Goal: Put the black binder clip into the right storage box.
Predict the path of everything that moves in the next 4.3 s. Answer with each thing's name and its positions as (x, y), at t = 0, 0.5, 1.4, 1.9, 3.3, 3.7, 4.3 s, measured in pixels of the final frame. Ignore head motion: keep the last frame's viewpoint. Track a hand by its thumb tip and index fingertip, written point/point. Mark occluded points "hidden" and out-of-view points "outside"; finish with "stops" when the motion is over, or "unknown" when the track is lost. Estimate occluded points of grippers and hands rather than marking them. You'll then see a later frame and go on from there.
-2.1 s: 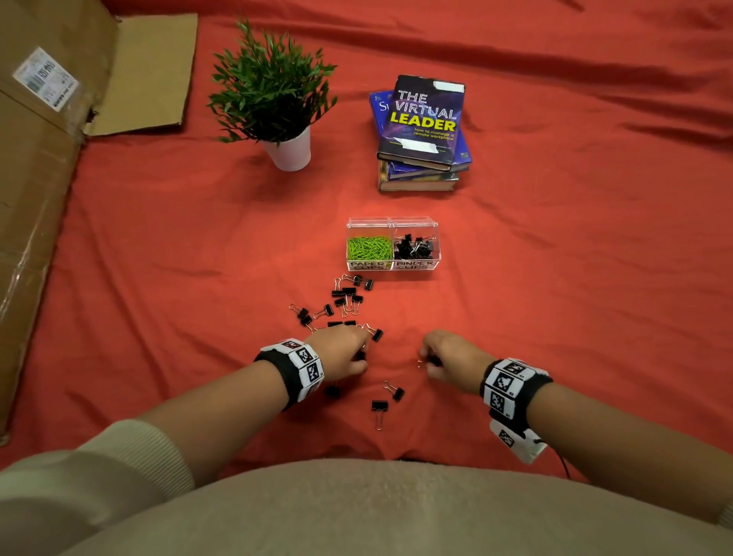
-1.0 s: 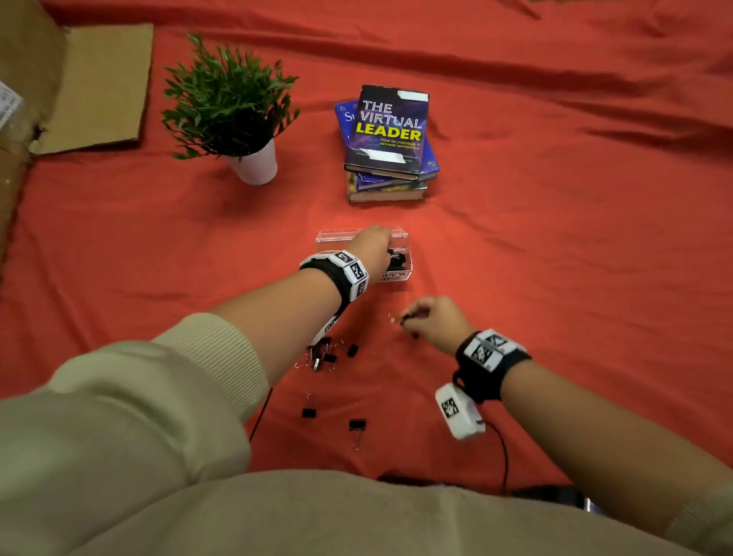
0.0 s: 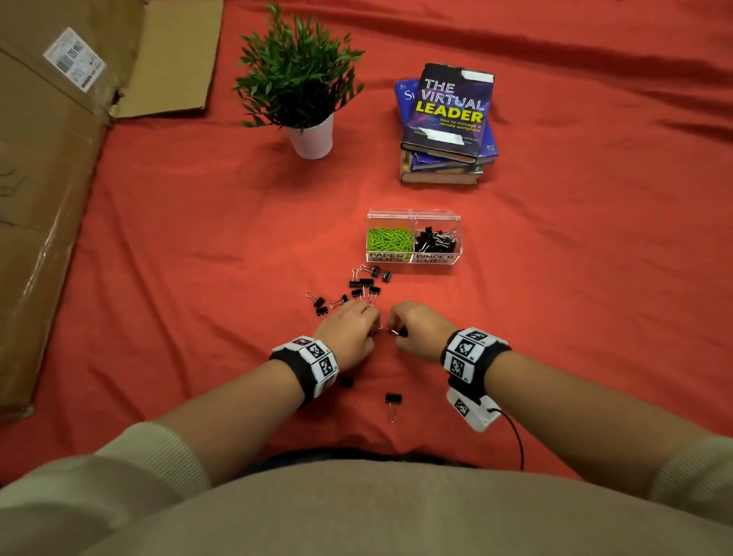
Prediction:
black binder clip: (393, 399) (394, 405) (438, 232) hidden hidden hidden hidden
black binder clip: (346, 382) (350, 381) (348, 376) (363, 271) hidden hidden hidden
black binder clip: (322, 311) (322, 311) (322, 311) (322, 311) (324, 304) (328, 310) (337, 307)
black binder clip: (355, 283) (355, 283) (355, 283) (355, 283) (355, 283) (375, 297) (373, 296)
left hand: (369, 337)/(372, 323) (341, 383)/(362, 369) (349, 380)/(351, 371) (364, 274)/(359, 268) (332, 305)/(334, 287) (330, 315)/(339, 301) (341, 311)/(345, 303)
right hand: (400, 338)/(393, 327) (398, 401)/(391, 395) (437, 236)/(439, 227) (397, 288)/(387, 280) (384, 294)/(354, 271) (385, 310)/(383, 293) (418, 254)/(421, 254)

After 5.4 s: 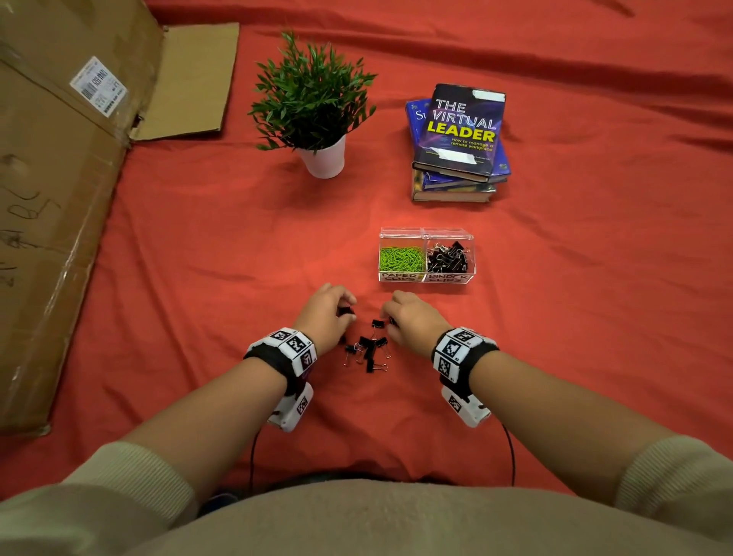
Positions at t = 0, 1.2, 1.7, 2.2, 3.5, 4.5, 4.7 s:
black binder clip: (345, 311) (378, 288) (451, 248) hidden hidden hidden hidden
black binder clip: (378, 323) (472, 247) (502, 235) (474, 238) hidden hidden hidden
black binder clip: (365, 342) (365, 342) hidden hidden (360, 343) (348, 353) (350, 354)
left hand: (353, 315)/(353, 304) (386, 297)/(382, 291) (443, 251)/(448, 243) (436, 260)/(442, 251) (352, 347)/(370, 328) (358, 362)/(357, 349) (358, 364)/(357, 352)
right hand: (391, 325)/(384, 313) (466, 255)/(468, 251) (484, 250)/(485, 246) (464, 250)/(459, 245) (382, 367)/(378, 358) (378, 360)/(368, 346) (384, 355)/(378, 343)

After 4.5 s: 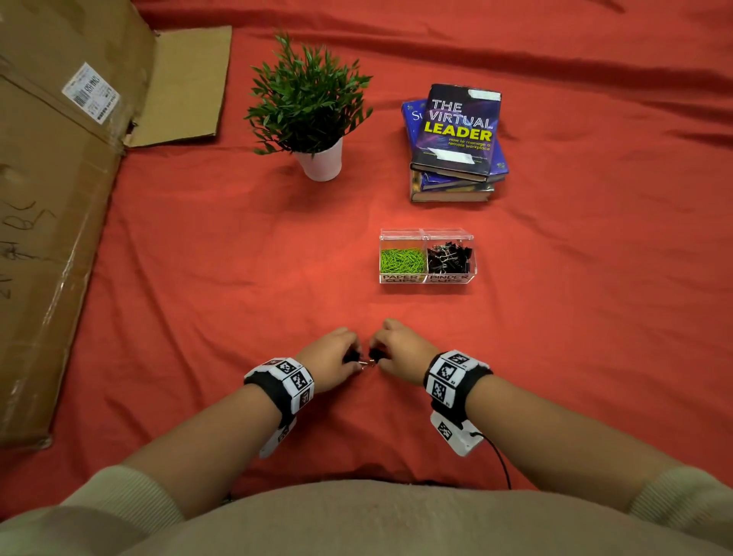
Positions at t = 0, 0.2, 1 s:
black binder clip: (377, 354) (385, 349) (465, 246)
black binder clip: (352, 357) (354, 357) (449, 245)
left hand: (362, 365)/(360, 352) (362, 368)/(361, 355) (448, 248)/(441, 241)
right hand: (382, 363)/(371, 348) (387, 357)/(381, 345) (475, 249)/(467, 247)

